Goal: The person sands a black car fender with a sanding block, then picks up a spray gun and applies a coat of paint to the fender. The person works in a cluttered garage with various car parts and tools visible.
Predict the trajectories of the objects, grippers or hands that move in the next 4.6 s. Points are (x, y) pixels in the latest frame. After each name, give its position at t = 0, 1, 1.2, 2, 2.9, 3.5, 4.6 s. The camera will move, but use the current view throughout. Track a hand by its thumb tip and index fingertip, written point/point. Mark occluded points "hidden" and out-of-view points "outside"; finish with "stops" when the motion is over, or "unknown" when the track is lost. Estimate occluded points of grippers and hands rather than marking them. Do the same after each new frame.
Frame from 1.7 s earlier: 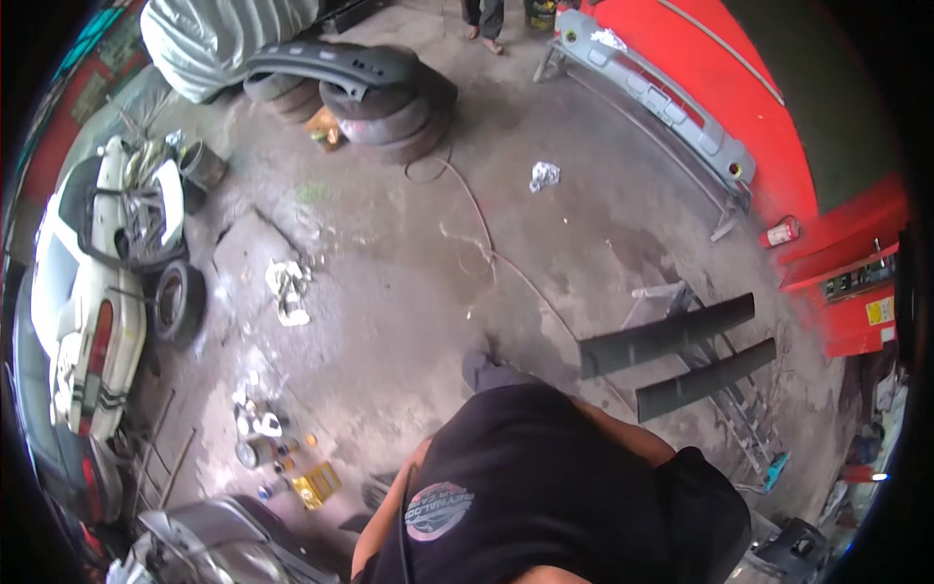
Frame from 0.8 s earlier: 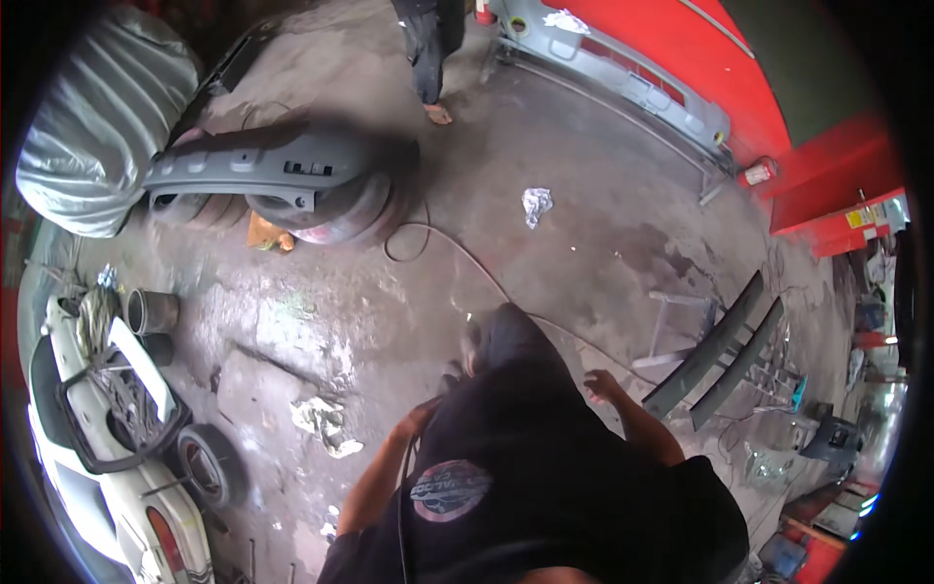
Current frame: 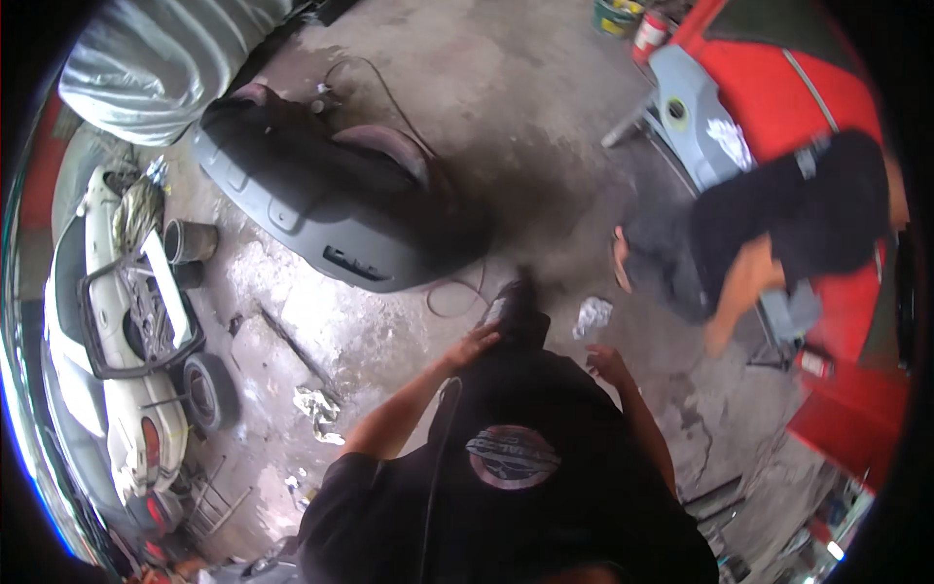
left hand: (490, 339)/(499, 324) (455, 85)/(466, 103) (427, 70)/(423, 89) (337, 78)/(349, 104) (319, 60)/(323, 81) (318, 74)/(319, 96) (332, 73)/(340, 94)
right hand: (590, 360)/(584, 351) (576, 88)/(574, 93) (529, 31)/(529, 35) (368, 13)/(384, 18) (325, 38)/(331, 42) (262, 88)/(258, 102) (228, 133)/(213, 147)

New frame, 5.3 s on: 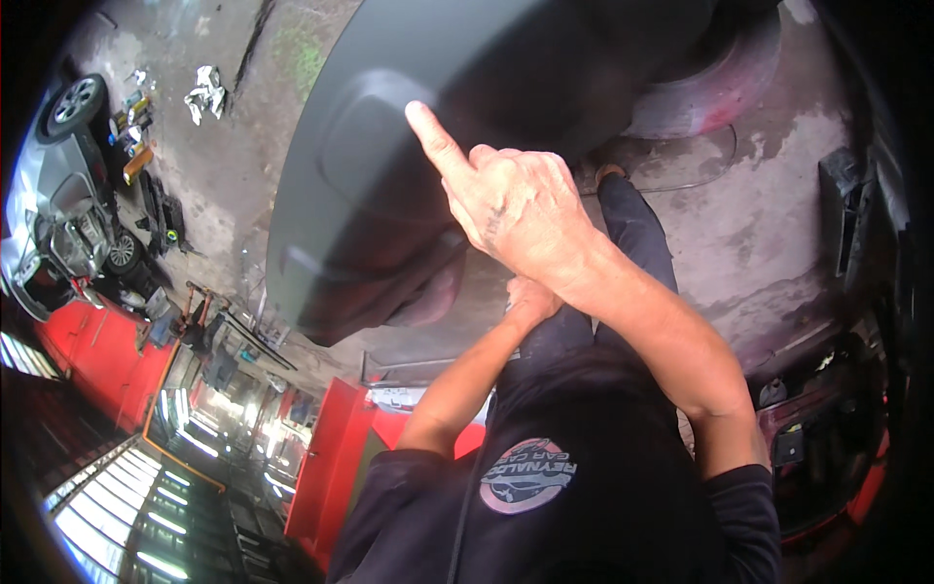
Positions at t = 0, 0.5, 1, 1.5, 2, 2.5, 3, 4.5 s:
left hand: (566, 279)/(552, 248) (556, 282)/(547, 244) (568, 286)/(548, 244) (579, 292)/(555, 251) (591, 295)/(565, 250) (595, 298)/(568, 252) (592, 297)/(566, 251) (579, 276)/(557, 244)
right hand: (464, 187)/(420, 116) (452, 204)/(396, 139) (446, 202)/(399, 137) (465, 176)/(418, 117) (491, 155)/(437, 103) (484, 143)/(435, 88) (476, 154)/(425, 103) (712, 284)/(712, 263)

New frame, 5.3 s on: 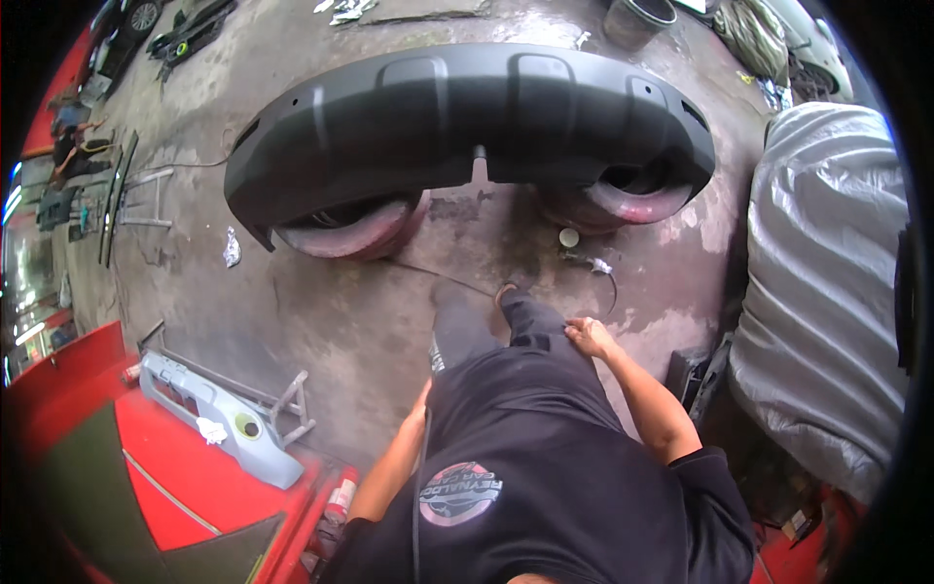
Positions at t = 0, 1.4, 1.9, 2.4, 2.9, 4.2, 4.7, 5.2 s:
right hand: (566, 330)/(568, 323) (531, 164)/(559, 136) (554, 110)/(568, 82) (556, 119)/(564, 90) (546, 112)/(556, 86) (534, 239)/(541, 240) (386, 305)/(394, 299) (360, 332)/(361, 326)

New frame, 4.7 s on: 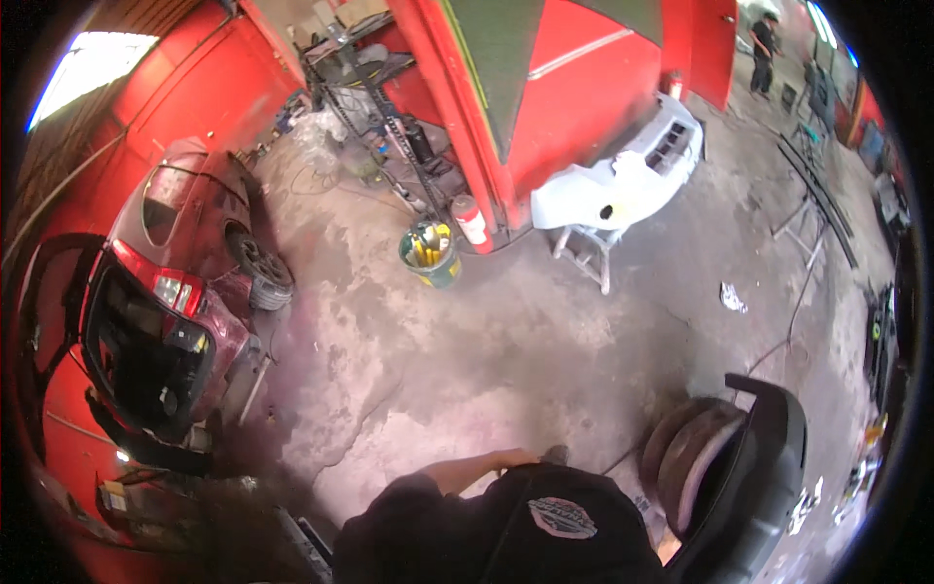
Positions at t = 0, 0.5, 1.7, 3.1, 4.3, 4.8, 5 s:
small yellow-backed gray sandpaper sheet: hidden hidden hidden (376, 115) (415, 178) (432, 195) (427, 207)
left hand: (538, 462)/(538, 468) (507, 456)/(508, 459) (376, 357)/(378, 355) (365, 115)/(375, 113) (409, 177)/(412, 178) (415, 192)/(416, 197) (411, 200)/(419, 202)
right hand: (640, 478)/(638, 484) (630, 422)/(634, 427) (432, 93)/(433, 87) (382, 131)/(384, 126) (404, 192)/(421, 183) (430, 208)/(443, 208) (433, 215)/(449, 207)

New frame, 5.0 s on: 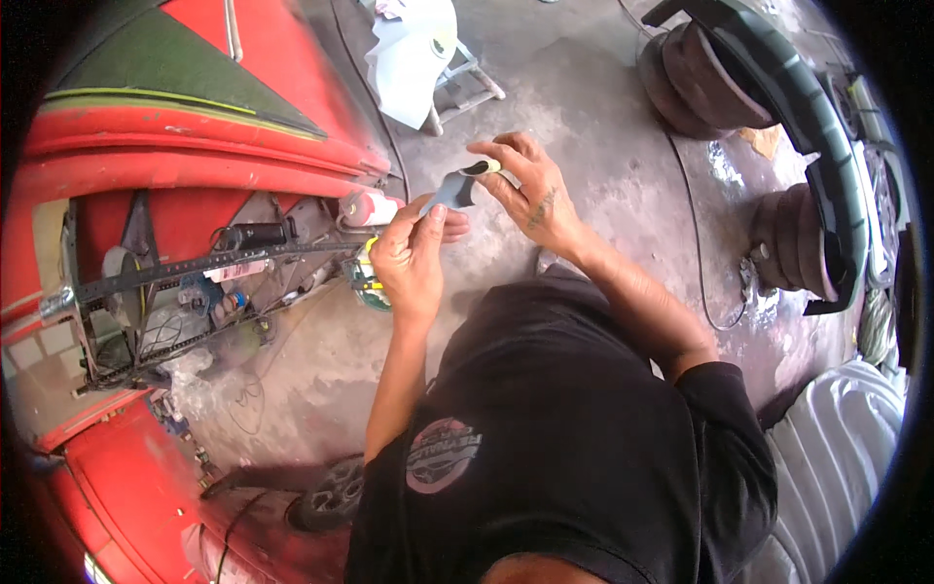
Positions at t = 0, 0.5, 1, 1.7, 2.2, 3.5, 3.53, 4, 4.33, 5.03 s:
small yellow-backed gray sandpaper sheet: (460, 185) (466, 201) (477, 196) (650, 157) (571, 177) (350, 231) (348, 229) (332, 240) (351, 228) (332, 307)
left hand: (438, 208)/(442, 197) (437, 223)/(432, 210) (440, 191)/(455, 163) (632, 145)/(632, 134) (548, 179)/(548, 162) (336, 242)/(334, 234) (336, 242)/(334, 233) (338, 266)/(341, 252) (189, 333)/(181, 331) (138, 342)/(133, 338)
right hand: (478, 181)/(476, 147) (496, 187)/(474, 156) (502, 199)/(511, 162) (679, 172)/(681, 167) (598, 158)/(601, 151) (360, 209)/(350, 204) (357, 209)/(345, 205) (341, 240)/(344, 235) (349, 228)/(359, 226) (329, 312)/(344, 309)

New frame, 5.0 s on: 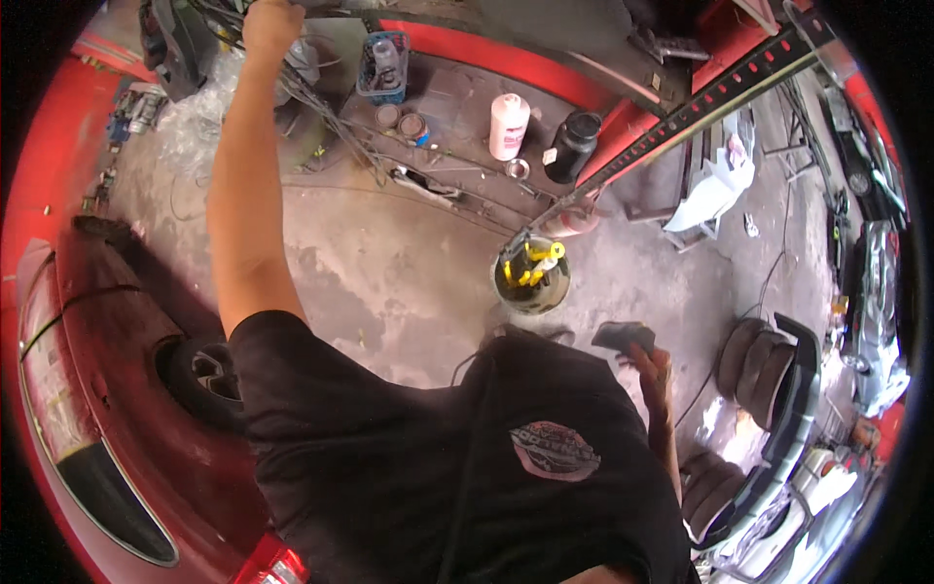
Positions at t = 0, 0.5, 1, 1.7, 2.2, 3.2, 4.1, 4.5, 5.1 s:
small yellow-backed gray sandpaper sheet: (623, 337) (603, 337) (605, 327) (630, 297) (634, 291) (639, 313) (621, 311) (625, 319) (618, 319)
left hand: (284, 10)/outside (296, 21)/(309, 10) (285, 33)/(292, 31) (530, 168)/(533, 149) (597, 317)/(612, 276) unknown
right hand: (635, 348)/(624, 346) (615, 342)/(605, 344) (615, 335)/(606, 339) (643, 307)/(628, 306) (646, 306)/(627, 305) (647, 330)/(629, 327) (631, 325)/(615, 322) (636, 333)/(619, 328) (629, 332)/(612, 333)

